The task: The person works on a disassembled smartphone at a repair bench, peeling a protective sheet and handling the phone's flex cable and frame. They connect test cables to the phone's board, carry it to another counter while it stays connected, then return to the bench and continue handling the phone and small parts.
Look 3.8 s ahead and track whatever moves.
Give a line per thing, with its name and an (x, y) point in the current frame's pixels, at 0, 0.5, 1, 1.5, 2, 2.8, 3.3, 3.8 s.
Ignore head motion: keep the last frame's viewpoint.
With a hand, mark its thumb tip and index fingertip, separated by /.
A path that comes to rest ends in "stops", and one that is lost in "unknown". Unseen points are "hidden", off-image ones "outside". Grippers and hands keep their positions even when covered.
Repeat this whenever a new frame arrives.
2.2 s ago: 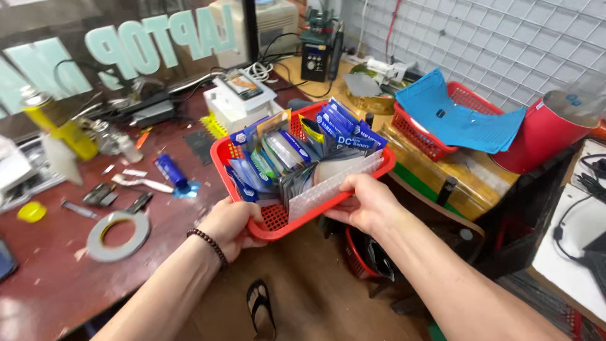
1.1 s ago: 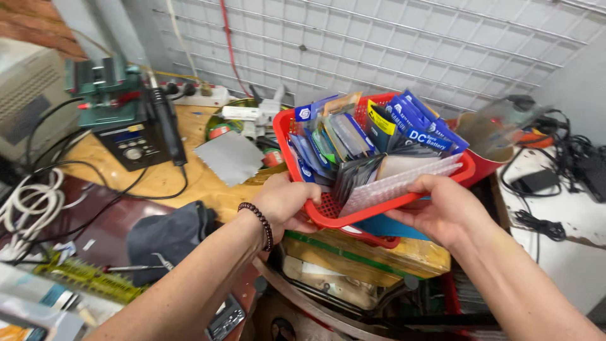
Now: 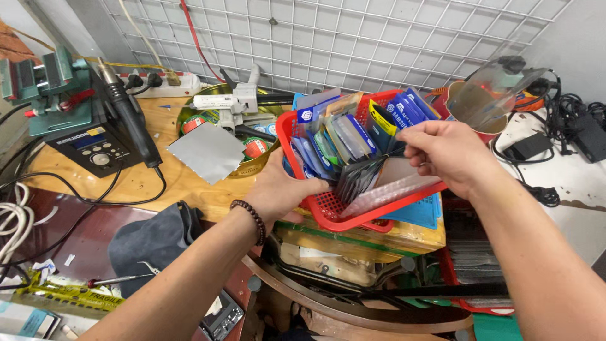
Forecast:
left hand: (327, 183)/(301, 155) (287, 160)/(277, 140) (276, 141)/(276, 141) (87, 277)/(93, 271) outside outside outside outside
right hand: (404, 135)/(403, 147) (323, 169)/(323, 154) (289, 139)/(287, 139) (91, 257)/(93, 257) (14, 302)/outside outside outside outside

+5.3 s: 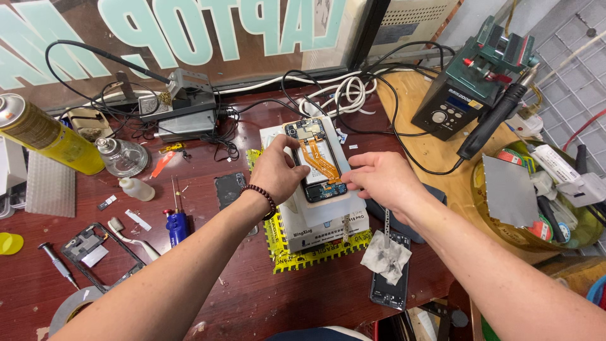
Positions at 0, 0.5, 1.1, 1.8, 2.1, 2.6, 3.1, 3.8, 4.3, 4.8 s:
left hand: (306, 171)/(296, 147) (305, 170)/(294, 146) (304, 169)/(294, 146) (306, 170)/(283, 126) (307, 170)/(283, 127) (306, 170)/(299, 139) (307, 170)/(302, 146) (306, 169)/(308, 156) (307, 171)/(290, 141) (296, 168)/(279, 147)
right hand: (348, 177)/(348, 164) (347, 177)/(346, 165) (347, 170)/(344, 167) (311, 135)/(301, 111) (309, 137)/(295, 116) (318, 131)/(307, 109) (319, 134)/(306, 114) (324, 131)/(310, 110) (322, 132)/(304, 114) (320, 133)/(303, 115)

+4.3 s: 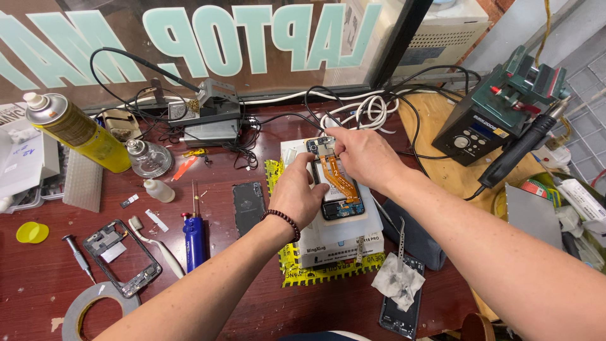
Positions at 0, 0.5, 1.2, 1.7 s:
left hand: (326, 189)/(311, 157) (315, 185)/(300, 162) (177, 219)/(175, 226) (271, 200)/(273, 199)
right hand: (344, 151)/(327, 132) (341, 151)/(325, 132) (344, 125)/(341, 131) (395, 229)/(396, 230)

